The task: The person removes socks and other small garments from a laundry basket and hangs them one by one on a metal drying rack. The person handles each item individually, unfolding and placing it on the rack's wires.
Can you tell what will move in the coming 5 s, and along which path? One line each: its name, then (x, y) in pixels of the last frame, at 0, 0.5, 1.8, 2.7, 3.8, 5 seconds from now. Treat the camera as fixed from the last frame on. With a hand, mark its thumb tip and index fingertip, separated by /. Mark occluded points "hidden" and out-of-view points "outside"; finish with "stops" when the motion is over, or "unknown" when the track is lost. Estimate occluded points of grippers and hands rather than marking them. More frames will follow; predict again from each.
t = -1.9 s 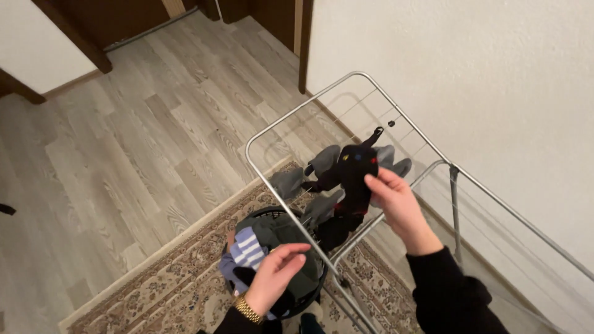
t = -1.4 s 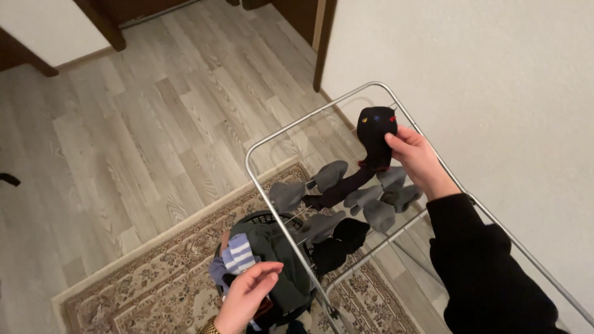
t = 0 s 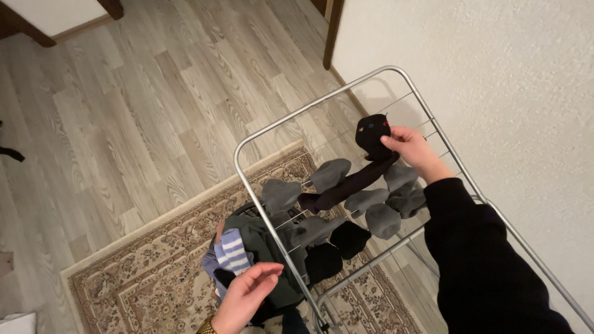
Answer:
black sock with colored dots and red stripes: (373, 137) (364, 140) (362, 156) (370, 159) stops
black sock with colored dots and orange stripes: (226, 277) (226, 277) (226, 277) (226, 277) (242, 297) (251, 332)
left hand: (275, 276)/(284, 268) (276, 282)/(284, 274) (272, 287)/(281, 279) (260, 299)/(268, 294) (235, 280)/(229, 272) outside/(245, 333)
right hand: (382, 138)/(375, 138) (375, 147)/(368, 132) (360, 152)/(363, 149) (370, 176)/(373, 167) outside/(306, 332) outside/(268, 324)

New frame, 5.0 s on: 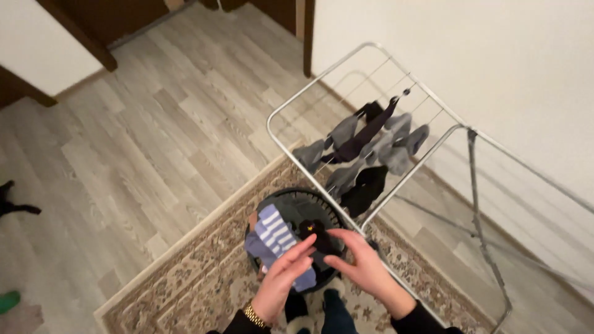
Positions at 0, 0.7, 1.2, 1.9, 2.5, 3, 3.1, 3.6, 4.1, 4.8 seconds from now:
black sock with colored dots and orange stripes: (317, 238) (380, 168) (418, 72) (406, 64) (392, 79) (395, 95) (392, 97) (389, 89) (377, 79) (379, 83)
left hand: (310, 258)/(314, 236) (319, 230)/(330, 219) (304, 234)/(312, 223) (300, 252)/(305, 246) (306, 245)/(313, 240) (308, 248)/(315, 243) (308, 248)/(316, 244) (313, 249)/(320, 244) stops
right hand: (326, 258)/(328, 233) (390, 161)/(381, 155) (425, 74)/(417, 70) (411, 63)/(407, 58) (394, 77)/(389, 76) (408, 93)/(393, 97) (408, 92)/(394, 100) (392, 100)/(390, 101) (382, 102)/(381, 93) (380, 105)/(383, 102)

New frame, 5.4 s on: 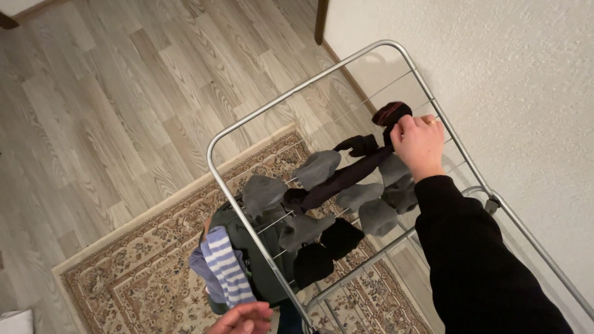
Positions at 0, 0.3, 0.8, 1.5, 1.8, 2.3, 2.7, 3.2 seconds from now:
black sock with colored dots and orange stripes: (392, 117) (394, 120) (371, 148) stops
purple and white striped sock: (226, 267) (226, 267) (226, 267) (226, 267) (232, 276) (242, 282) (236, 311) (241, 330)
left hand: (249, 317)/(264, 304) (252, 316)/(266, 304) (223, 291)/(233, 289) (234, 273)/(232, 259) (231, 274)/(226, 265) (207, 323)/(232, 302) outside outside
right hand: (399, 125)/(404, 130) (397, 142)/(394, 131) (392, 236)/(389, 223) outside outside outside outside outside

